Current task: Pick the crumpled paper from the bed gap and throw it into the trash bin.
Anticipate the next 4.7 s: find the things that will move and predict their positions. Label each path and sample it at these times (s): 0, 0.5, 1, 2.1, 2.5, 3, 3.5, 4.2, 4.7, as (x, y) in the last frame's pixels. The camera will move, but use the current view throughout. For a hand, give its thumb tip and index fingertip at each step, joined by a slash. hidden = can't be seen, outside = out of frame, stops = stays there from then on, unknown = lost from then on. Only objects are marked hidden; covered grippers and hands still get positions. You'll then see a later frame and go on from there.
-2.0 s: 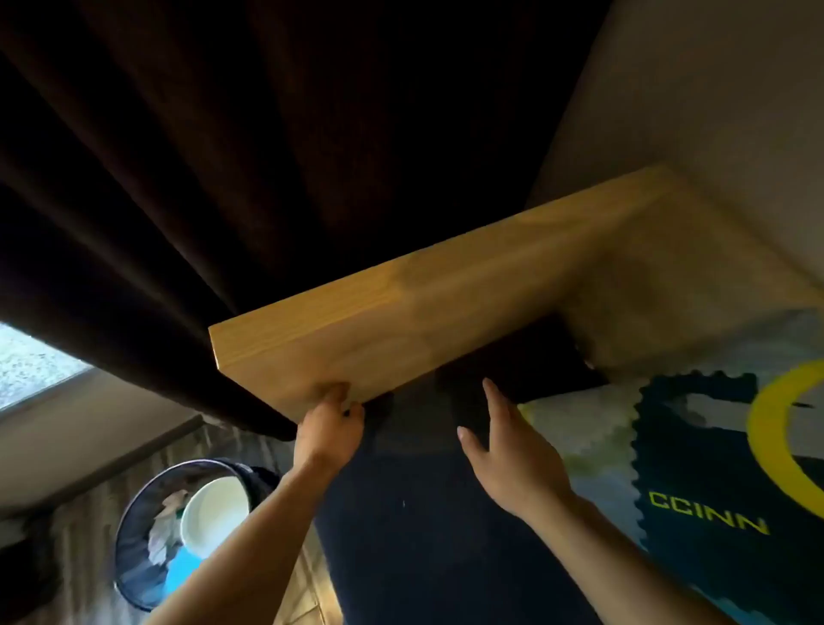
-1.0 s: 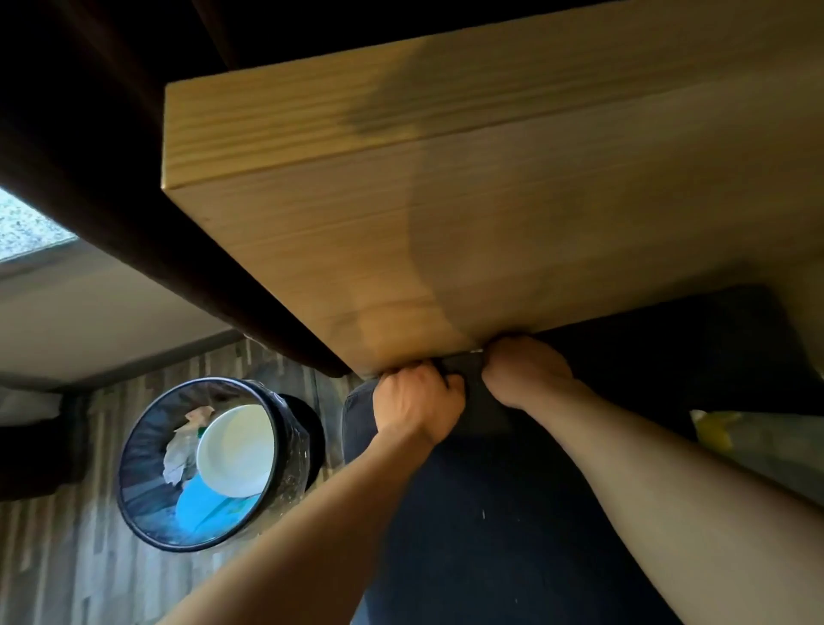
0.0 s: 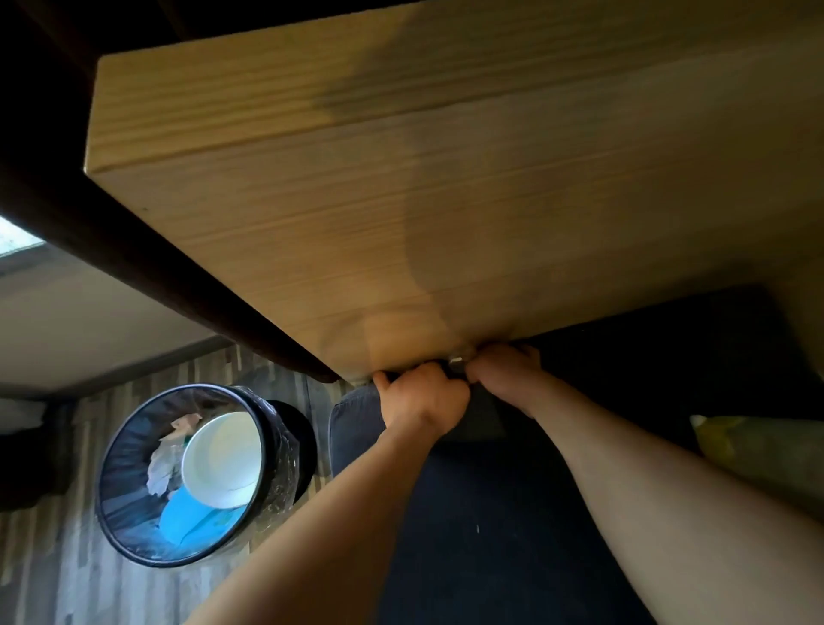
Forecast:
small crumpled white paper: (456, 361) (420, 362) (254, 486) hidden hidden hidden hidden hidden hidden
left hand: (451, 370)/(450, 394) (425, 353)/(437, 373) (248, 493)/(249, 481) (507, 417)/(506, 402) (674, 359)/(641, 323) (670, 321)/(647, 334) (658, 322)/(642, 344) (641, 330)/(636, 342) (633, 331)/(650, 330)
right hand: (466, 368)/(461, 374) (438, 358)/(433, 366) (254, 493)/(243, 467) (557, 455)/(547, 407) (773, 393)/(776, 347) (720, 308)/(711, 282) (693, 328)/(686, 310) (648, 334)/(650, 329) (641, 340)/(629, 340)

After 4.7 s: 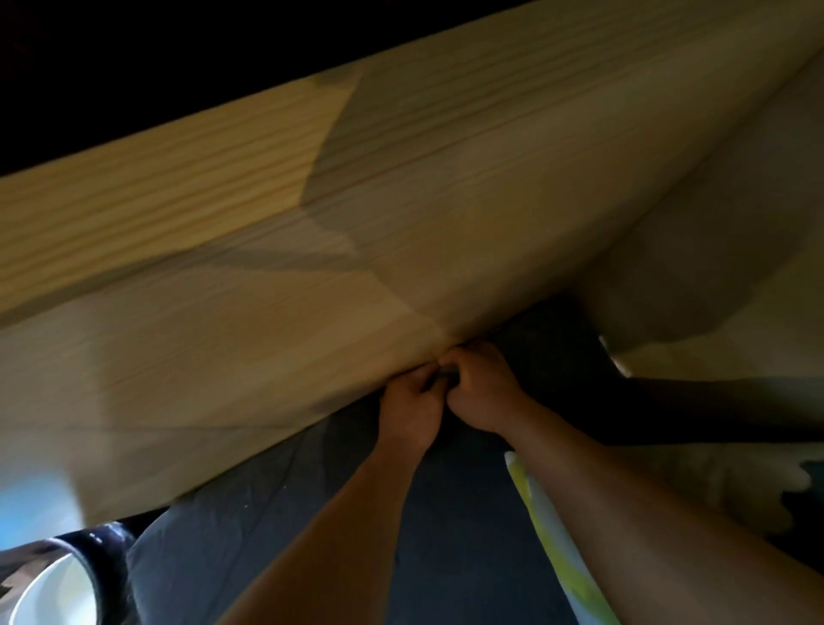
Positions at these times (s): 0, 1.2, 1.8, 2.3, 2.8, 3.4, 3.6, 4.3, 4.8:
left hand: (446, 375)/(463, 370) outside outside outside outside (261, 480)/(261, 452) (283, 472)/(275, 443) (304, 448)/(317, 430) (336, 458)/(316, 440)
right hand: (451, 385)/(445, 384) outside outside outside outside (407, 494)/(423, 425) (373, 428)/(371, 373) (378, 421)/(391, 425) (361, 447)/(349, 395)

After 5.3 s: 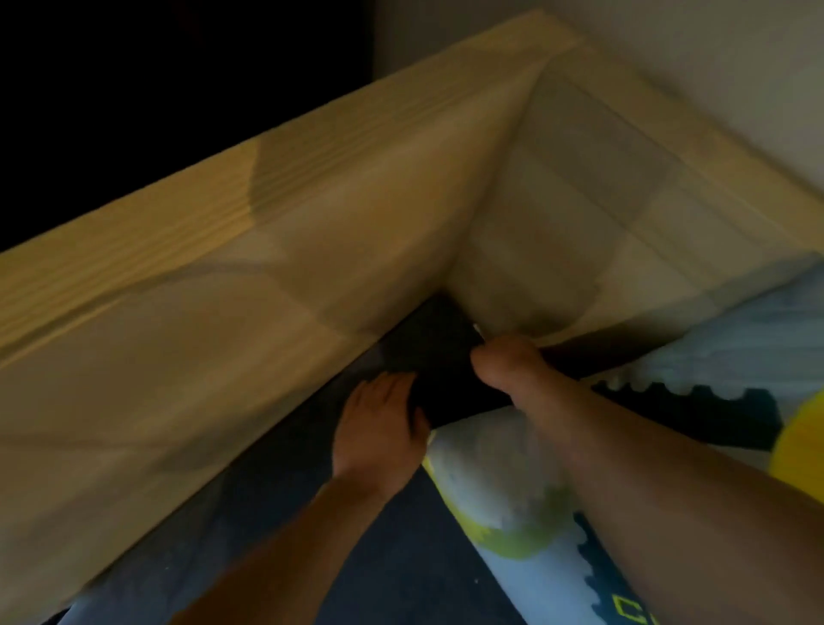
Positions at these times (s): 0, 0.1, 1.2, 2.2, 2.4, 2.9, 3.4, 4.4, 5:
small crumpled white paper: (478, 330) (478, 330) hidden (485, 337) (484, 336) (461, 304) (308, 473) outside outside
left hand: (416, 409)/(412, 370) (462, 375)/(457, 333) (484, 339)/(475, 326) (482, 344)/(474, 334) (478, 337)/(470, 339) (465, 303)/(459, 338) (318, 484)/(322, 505) outside outside
right hand: (478, 350)/(488, 351) (485, 351)/(494, 334) (487, 335)/(480, 342) (484, 334)/(477, 338) (488, 332)/(472, 335) (473, 307)/(463, 319) (328, 471)/(341, 475) outside outside

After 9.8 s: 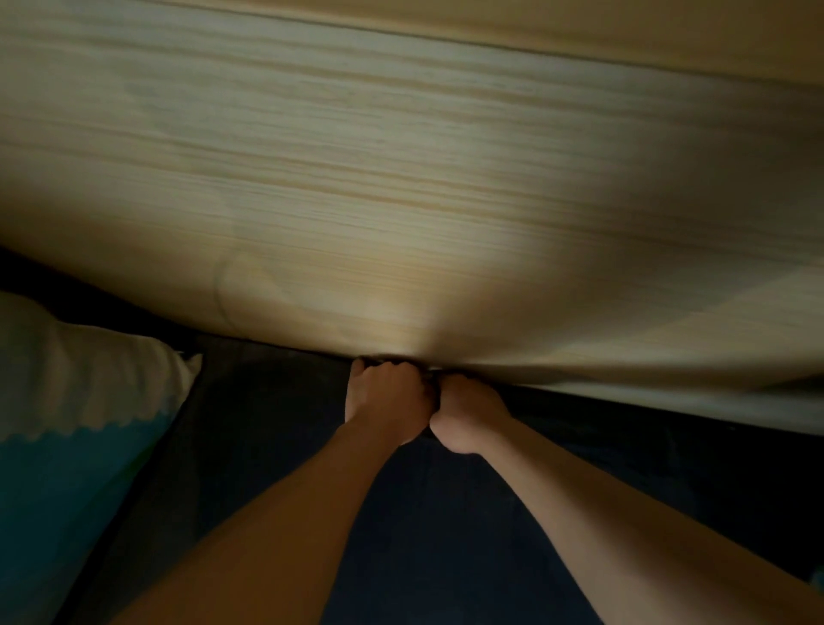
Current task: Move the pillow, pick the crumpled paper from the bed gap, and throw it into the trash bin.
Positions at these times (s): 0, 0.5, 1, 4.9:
left hand: (426, 374)/(417, 397) (427, 370)/(429, 385) (432, 364)/(431, 384) outside
right hand: (435, 404)/(427, 404) (441, 422)/(433, 370) (437, 400)/(441, 397) unknown

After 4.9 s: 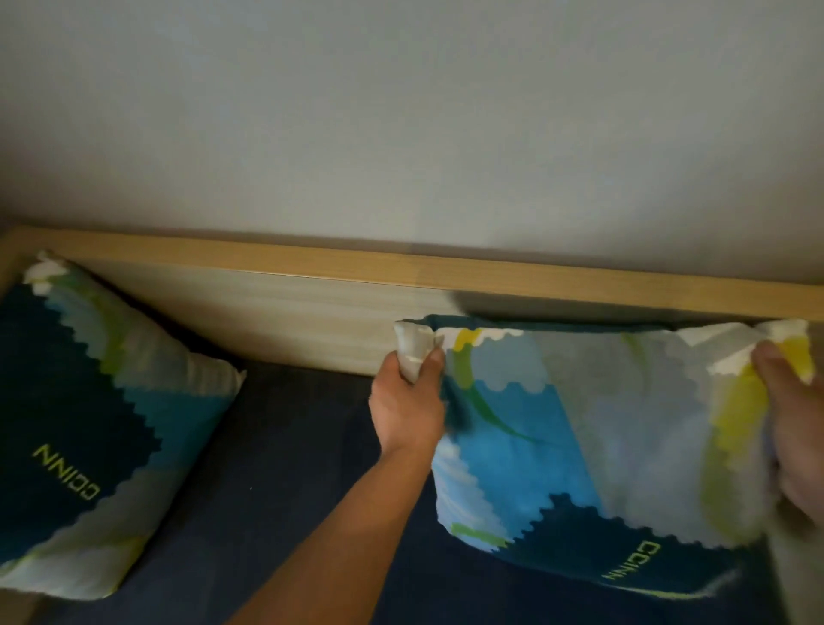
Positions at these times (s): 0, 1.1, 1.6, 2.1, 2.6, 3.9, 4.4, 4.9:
small crumpled white paper: hidden (537, 401) (537, 401) (537, 401) hidden (249, 533) outside outside
light blue and grey patterned pillow: (612, 451) (270, 391) (270, 391) (270, 391) (270, 391) (270, 391) (270, 391) hidden
left hand: (435, 347)/(430, 362) (254, 449)/(217, 392) (513, 416)/(502, 393) (538, 403)/(522, 426) (537, 398)/(534, 420) (238, 550)/(244, 543) outside outside
right hand: (770, 340)/(732, 355) (420, 355)/(421, 354) (560, 417)/(567, 400) (546, 414)/(549, 428) (538, 413)/(533, 415) (247, 553)/(237, 549) outside outside

